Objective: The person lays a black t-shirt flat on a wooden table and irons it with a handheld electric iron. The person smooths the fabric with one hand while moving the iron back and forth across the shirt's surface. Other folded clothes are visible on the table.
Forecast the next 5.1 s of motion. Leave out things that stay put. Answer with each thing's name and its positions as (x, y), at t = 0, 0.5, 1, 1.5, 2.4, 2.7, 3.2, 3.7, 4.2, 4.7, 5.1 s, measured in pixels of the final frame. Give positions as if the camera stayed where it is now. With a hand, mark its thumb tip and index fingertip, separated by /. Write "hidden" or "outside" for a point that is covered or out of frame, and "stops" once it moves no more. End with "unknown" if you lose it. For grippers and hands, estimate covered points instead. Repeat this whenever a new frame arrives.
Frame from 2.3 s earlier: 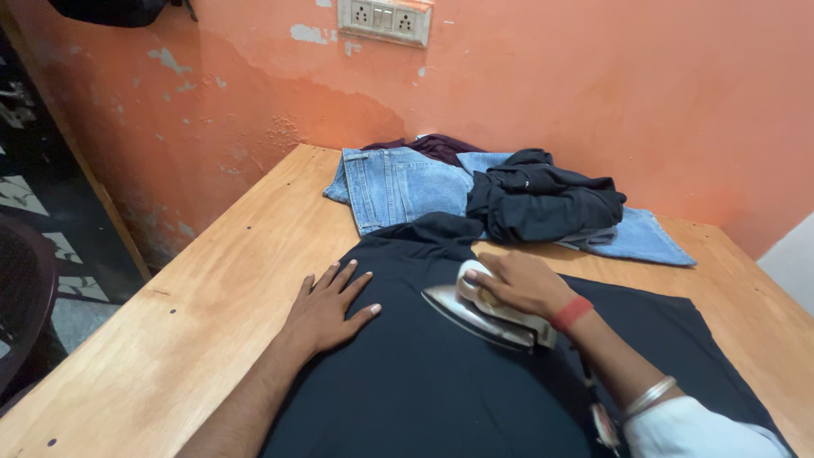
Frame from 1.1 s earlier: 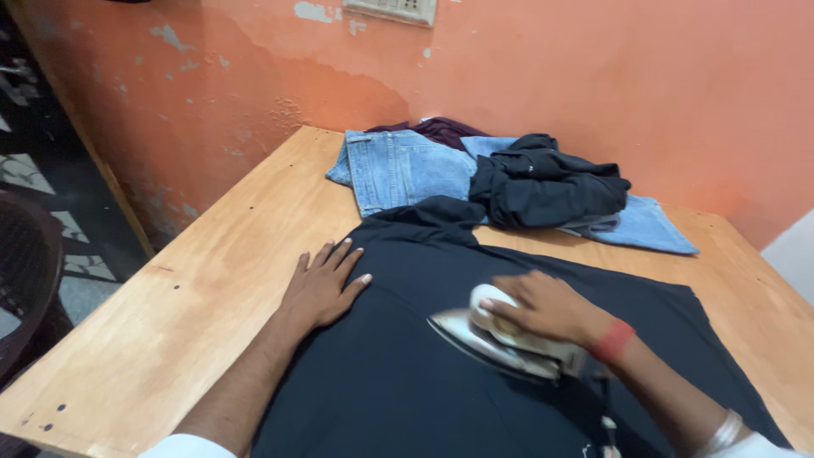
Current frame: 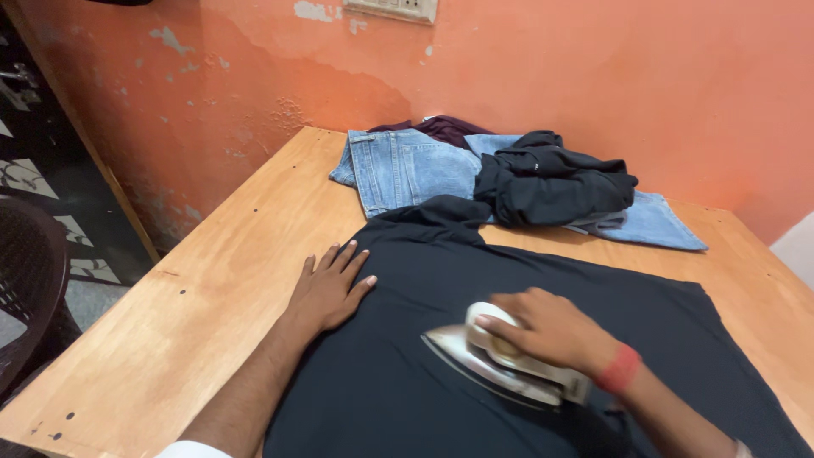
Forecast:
white electric iron: (504, 361) (457, 315) (525, 394) outside outside outside (512, 438) outside (491, 429) (484, 395) (485, 420)
left hand: (372, 281)/(363, 251) (372, 282)/(363, 252) (373, 283)/(365, 251) (372, 282)/(365, 250) outside/(380, 390) outside/(381, 395) outside/(369, 392) outside/(333, 379) outside/(329, 376) outside/(326, 372) (325, 453)/(322, 373)
right hand: (481, 318)/(498, 321) (435, 275)/(448, 275) (516, 359)/(521, 348) (584, 443)/(598, 439) (589, 438)/(608, 444) (532, 430)/(558, 434) (491, 396)/(517, 392) outside/(510, 447) (466, 379)/(493, 368) (457, 344)/(482, 345) (460, 384)/(485, 370)

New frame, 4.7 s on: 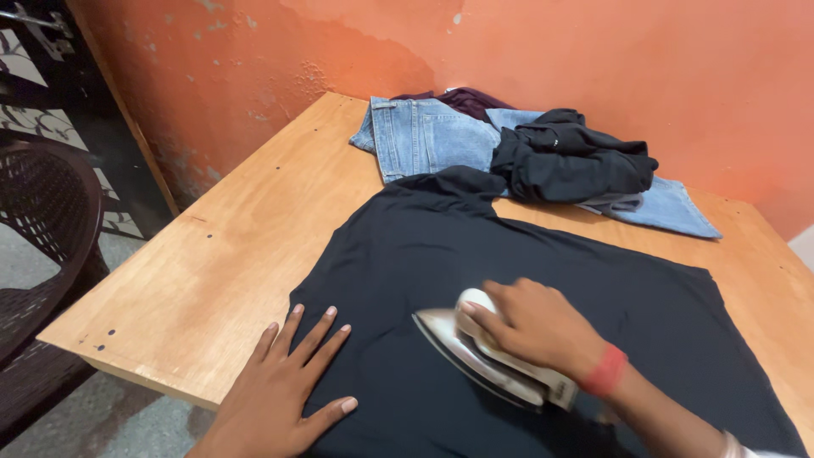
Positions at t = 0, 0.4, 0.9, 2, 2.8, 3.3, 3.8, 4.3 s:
white electric iron: (493, 356) (494, 378) (458, 388) (422, 280) (514, 293) (495, 281) (502, 292) (434, 256)
left hand: (350, 403)/(345, 325) (341, 396)/(341, 327) (330, 314)/(332, 280) (328, 312)/(328, 270) (326, 311)/(322, 266) (325, 310)/(322, 268) (358, 249)/(358, 222) (362, 261)/(353, 219)
right hand: (472, 306)/(495, 312) (473, 342)/(496, 334) (431, 346)/(460, 344) (398, 231)/(431, 248) (490, 238)/(515, 265) (475, 232)/(502, 247) (479, 245)/(509, 255) (407, 217)/(437, 225)

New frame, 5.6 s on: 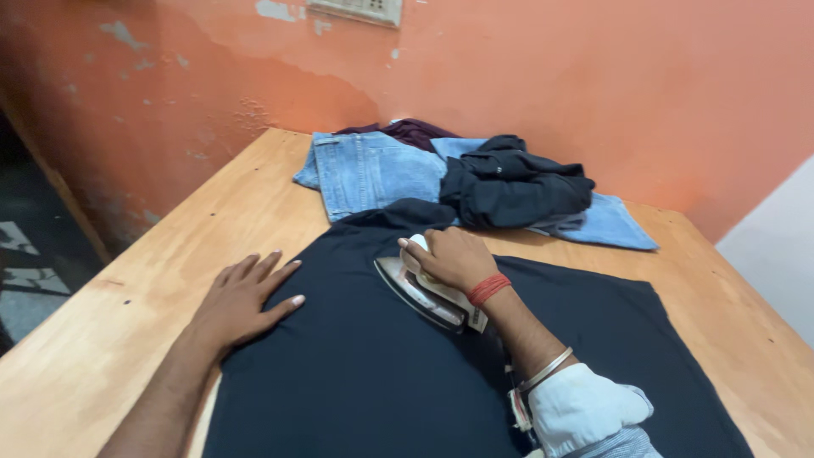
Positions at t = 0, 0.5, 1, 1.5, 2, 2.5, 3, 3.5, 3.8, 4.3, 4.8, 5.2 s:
white electric iron: (430, 288) (589, 310) (684, 407) (653, 346) (655, 353) outside (643, 366) (670, 434) outside outside outside outside
left hand: (299, 304)/(294, 262) (296, 299)/(294, 260) (370, 292)/(365, 253) (470, 305)/(469, 273) (469, 308)/(469, 275) (471, 306)/(470, 274) (498, 345)/(508, 311) outside outside outside outside outside
right hand: (405, 242)/(435, 259) (584, 257)/(605, 274) (702, 343)/(698, 368) (668, 284)/(676, 309) (666, 291)/(673, 323) (706, 373)/(720, 415) (644, 320)/(669, 330) (689, 410)/(681, 399) outside outside outside outside/(575, 455)

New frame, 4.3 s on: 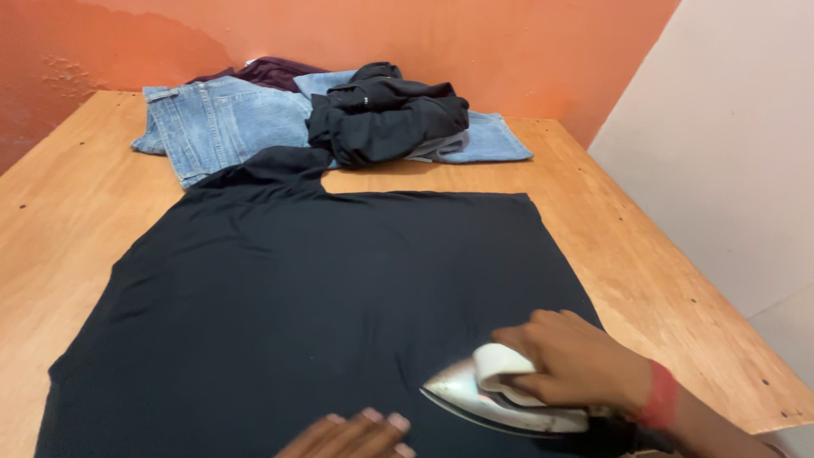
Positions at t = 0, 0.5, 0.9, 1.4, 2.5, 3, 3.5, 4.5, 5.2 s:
white electric iron: (506, 396) (486, 415) (421, 412) (444, 373) (444, 373) (413, 391) (497, 300) (556, 299) (559, 365)
black t-shirt: (343, 321) (343, 321) (343, 321) (342, 305) (347, 283) (342, 291) stops
left hand: outside/(393, 436) outside/(302, 442) outside/(297, 423) (299, 230)/(292, 195) (302, 214)/(294, 184) (306, 274)/(304, 237) (306, 272)/(302, 237) (318, 285)/(321, 246) outside/(523, 452)
right hand: (505, 379)/(507, 363) (480, 405)/(485, 387) (404, 384)/(421, 359) (474, 216)/(476, 195) (472, 200)/(470, 186) (415, 386)/(387, 340) (489, 262)/(485, 227) (549, 247)/(555, 238) (548, 303)/(554, 293)

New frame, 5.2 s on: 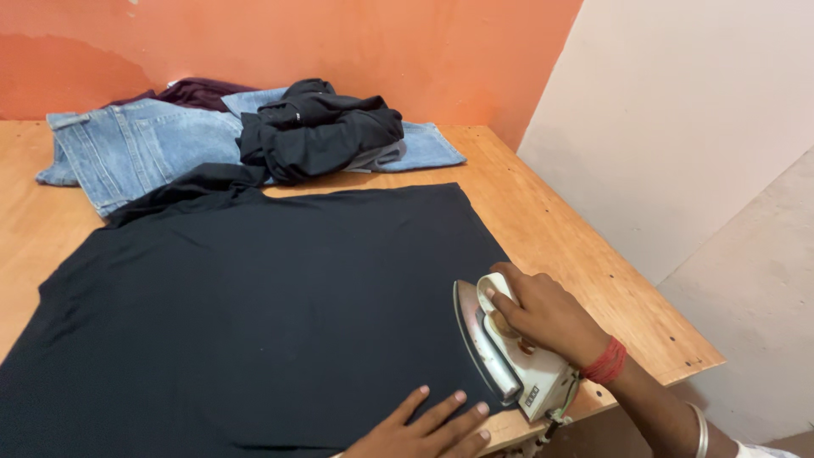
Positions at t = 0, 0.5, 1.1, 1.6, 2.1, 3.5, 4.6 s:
white electric iron: (511, 350) (494, 288) (469, 229) (467, 255) (444, 212) (376, 213) (350, 219)
left hand: outside/(482, 434) (346, 333)/(355, 292) (334, 317)/(339, 281) (293, 309)/(297, 266) (219, 281)/(220, 245) stops
right hand: (488, 289)/(494, 280) (471, 237)/(481, 234) (457, 194)/(464, 184) (461, 228)/(454, 210) (435, 184)/(436, 177) (364, 190)/(362, 183) (336, 195)/(331, 186)

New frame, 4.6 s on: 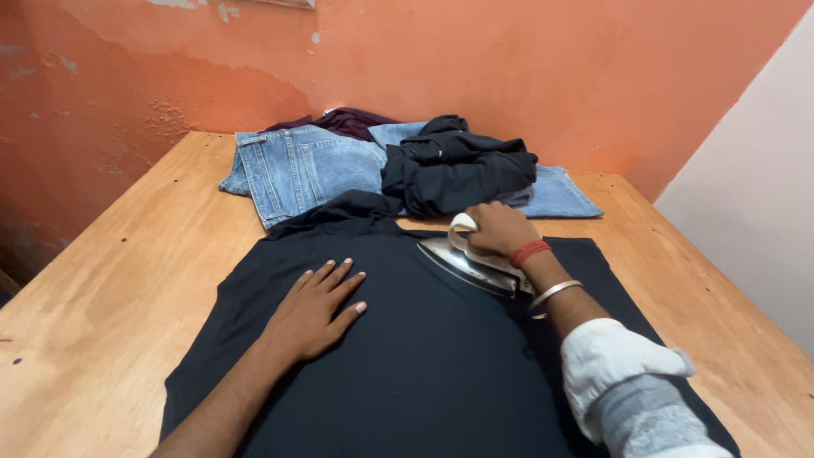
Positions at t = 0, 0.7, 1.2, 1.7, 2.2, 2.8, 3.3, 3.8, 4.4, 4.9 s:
white electric iron: (473, 260) (613, 353) (651, 381) (640, 367) (618, 380) (585, 372) (545, 347) (512, 342) (475, 303) (468, 305)
right hand: (476, 240)/(470, 228) (596, 315)/(610, 312) (638, 330)/(657, 339) (625, 319)/(643, 325) (598, 327)/(619, 336) (564, 321)/(584, 325) (521, 298)/(543, 303) (486, 295)/(508, 302) (449, 263)/(465, 270) (448, 273)/(460, 263)

